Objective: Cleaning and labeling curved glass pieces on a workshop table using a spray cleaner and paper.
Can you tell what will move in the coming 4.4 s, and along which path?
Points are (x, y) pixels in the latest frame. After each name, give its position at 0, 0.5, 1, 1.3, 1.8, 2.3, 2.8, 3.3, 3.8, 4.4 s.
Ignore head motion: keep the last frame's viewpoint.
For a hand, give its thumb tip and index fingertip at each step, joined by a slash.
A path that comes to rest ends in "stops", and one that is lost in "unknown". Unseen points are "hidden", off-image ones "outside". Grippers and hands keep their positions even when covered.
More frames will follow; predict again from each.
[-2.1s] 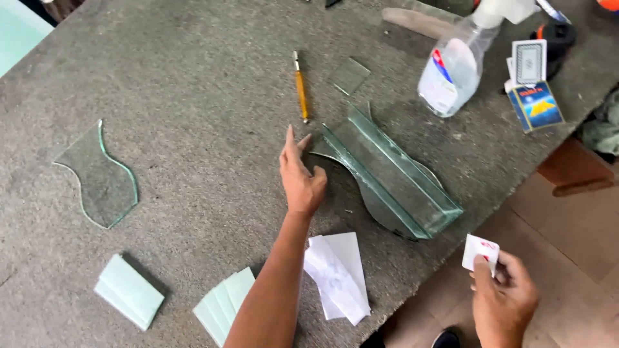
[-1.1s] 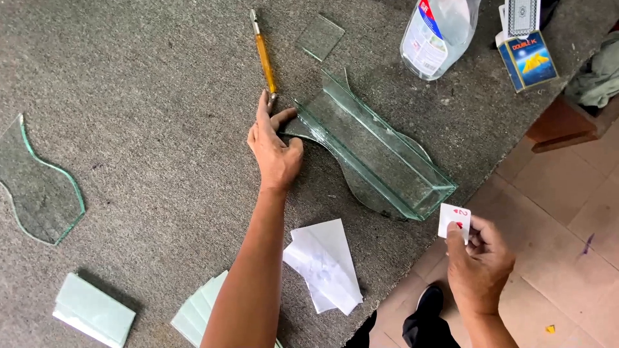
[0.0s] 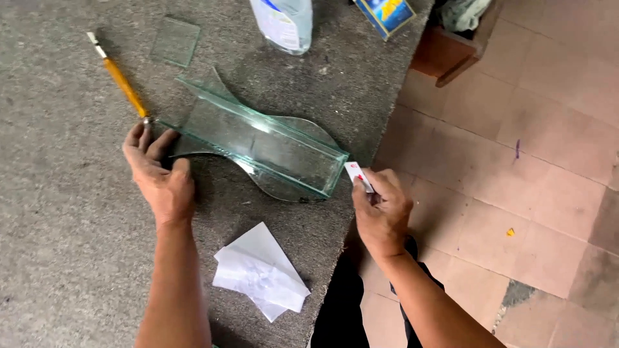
two of hearts playing card: (359, 177) (353, 179) (346, 198) (343, 205) (347, 245) (308, 327) (336, 290) (309, 328) outside outside
clear spray bottle with white trigger: (283, 19) (283, 19) (283, 19) (283, 19) (283, 19) (283, 19) (283, 19) (283, 19) outside (450, 242)
left hand: (181, 167)/(143, 127) (178, 168)/(149, 129) (179, 165)/(148, 128) (179, 167)/(150, 128) (164, 170)/(107, 140) (309, 329)/(317, 322) (324, 306)/(327, 303) (323, 333)/(306, 345) outside outside
right hand: (358, 183)/(356, 172) (353, 181)/(348, 171) (345, 197)/(340, 187) (342, 206)/(337, 196) (347, 252)/(340, 248) (311, 343)/(324, 347) (375, 295)/(391, 299) outside outside (420, 233)/(416, 225)

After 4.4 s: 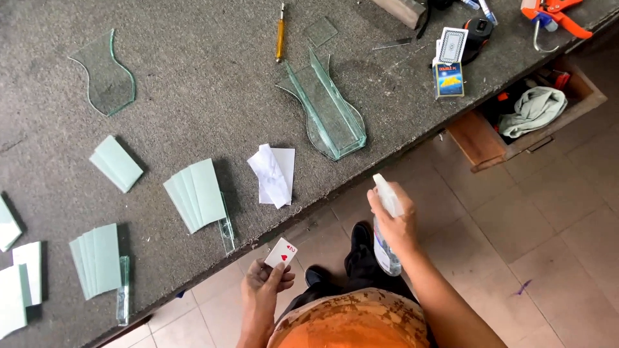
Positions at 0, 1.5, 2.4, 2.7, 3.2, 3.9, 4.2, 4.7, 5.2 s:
two of hearts playing card: (280, 254) (339, 194) (365, 160) (362, 154) (359, 152) (344, 162) (348, 180) (346, 196) (361, 166)
clear spray bottle with white trigger: (389, 232) (415, 62) (407, 69) stops
left hand: (280, 263)/(278, 262) (338, 203)/(337, 207) (299, 200)/(299, 197) (282, 211)/(283, 209) (286, 217)/(289, 214) (288, 204)/(289, 201) (318, 138)/(322, 133) (347, 143)/(346, 138) (347, 144)/(347, 142)
right hand: (371, 195)/(373, 193) (399, 52)/(425, 28) (368, 167)/(370, 159) (366, 160)/(366, 149) (362, 157)/(362, 147) (348, 166)/(346, 157) (351, 185)/(352, 179) (348, 199)/(349, 195) (361, 172)/(361, 167)

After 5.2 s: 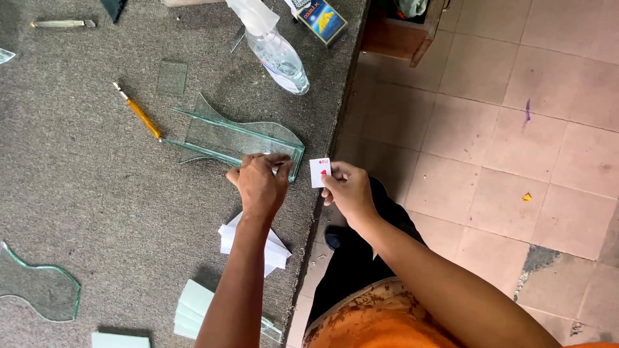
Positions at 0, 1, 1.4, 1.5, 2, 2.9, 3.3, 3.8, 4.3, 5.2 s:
two of hearts playing card: (320, 172) (314, 165) (312, 164) (311, 163) (309, 162) (293, 266) (286, 260) (299, 257) (292, 271) (296, 238)
clear spray bottle with white trigger: (277, 54) (277, 54) (277, 54) (277, 54) (277, 54) (279, 45) (348, 77) (370, 208) (372, 221) (285, 48)
left hand: (291, 164)/(288, 162) (292, 165)/(291, 162) (293, 165)/(291, 161) (293, 164)/(291, 161) (292, 164)/(291, 160) (296, 273)/(298, 272) (289, 271)/(289, 269) (298, 267)/(300, 268) (292, 282)/(292, 276) (304, 252)/(303, 256)
right hand: (324, 178)/(321, 172) (315, 170)/(313, 164) (313, 167)/(312, 162) (312, 167)/(311, 161) (310, 166)/(310, 160) (243, 63)/outside (296, 69)/(299, 50) (338, 195)/(346, 197) (330, 216)/(336, 215) (261, 64)/(259, 18)

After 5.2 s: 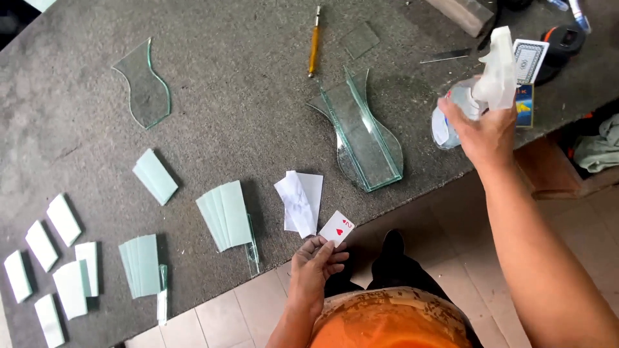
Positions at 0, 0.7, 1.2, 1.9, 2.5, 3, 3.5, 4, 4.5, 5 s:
two of hearts playing card: (337, 229) (322, 237) (314, 241) (389, 194) (389, 189) (388, 189) (392, 187) (396, 195) (369, 205) (376, 200)
clear spray bottle with white trigger: (470, 102) (457, 105) stops
left hand: (332, 242)/(329, 245) (301, 252)/(299, 244) (284, 256)/(287, 228) (336, 186)/(342, 175) (379, 178)/(379, 172) (379, 178)/(380, 170) (336, 167)/(339, 162) (290, 206)/(290, 196) (284, 231)/(282, 215) (286, 233)/(283, 219)
right hand: (447, 100)/(483, 70) (316, 219)/(309, 211) (326, 249)/(319, 243) (386, 199)/(392, 195) (388, 195)/(391, 189) (387, 195)/(391, 190) (390, 192)/(393, 188) (390, 201)/(390, 200) (368, 211)/(366, 208) (377, 200)/(375, 197)

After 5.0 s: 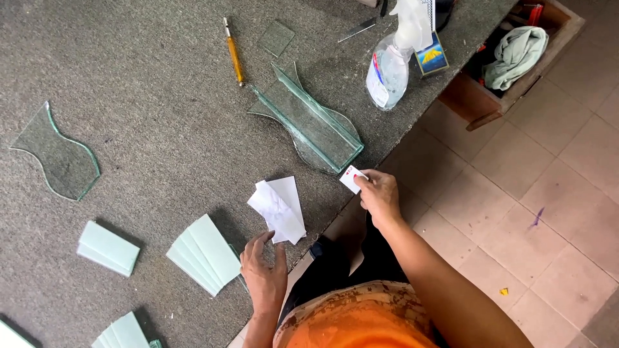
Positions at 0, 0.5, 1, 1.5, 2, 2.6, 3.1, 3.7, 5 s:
two of hearts playing card: (354, 179) (349, 180) (344, 182) (343, 182) (318, 211) (324, 220) (329, 229) (346, 202) (306, 226)
clear spray bottle with white trigger: (393, 64) (393, 64) (393, 64) (393, 64) (393, 64) (393, 64) (393, 64) (393, 64) (399, 50)
left hand: (281, 246)/(273, 233) (284, 244)/(277, 233) (284, 244)/(277, 234) (286, 244)/(279, 233) (281, 249)/(265, 237) (286, 238)/(270, 236) (275, 240)/(274, 243) (332, 232)/(325, 224) (318, 229)/(323, 227)
right hand: (354, 178)/(352, 177) (353, 180)/(348, 182) (346, 182)/(342, 182) (345, 182)/(341, 182) (323, 217)/(314, 208) (303, 240)/(308, 241) (338, 233)/(329, 228) (361, 201)/(362, 203) (384, 44)/(384, 5)

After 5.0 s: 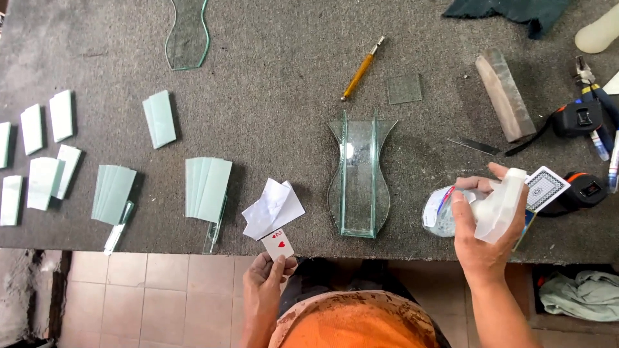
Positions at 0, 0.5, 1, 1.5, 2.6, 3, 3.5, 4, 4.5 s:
two of hearts playing card: (278, 245) (274, 245) (259, 236) (255, 227) (255, 225) (256, 227) (257, 214) (272, 222) (302, 237)
clear spray bottle with white trigger: (469, 210) (464, 207) (469, 210) (467, 206) (476, 218) (453, 215) (466, 198) (464, 198) (450, 199)
left hand: (281, 256)/(287, 258) (276, 258)/(283, 257) (257, 247)/(263, 248) (246, 235)/(253, 241) (251, 233)/(245, 231) (247, 234)/(245, 229) (241, 219)/(242, 212) (257, 225)/(254, 216) (290, 240)/(287, 230)
right hand: (459, 196)/(492, 170) (461, 184)/(481, 169) (466, 185)/(489, 179) (466, 185)/(486, 176) (488, 186)/(500, 174) (453, 188)/(461, 176) (469, 172)/(473, 170) (453, 213)/(502, 181) (426, 273)/(421, 267)

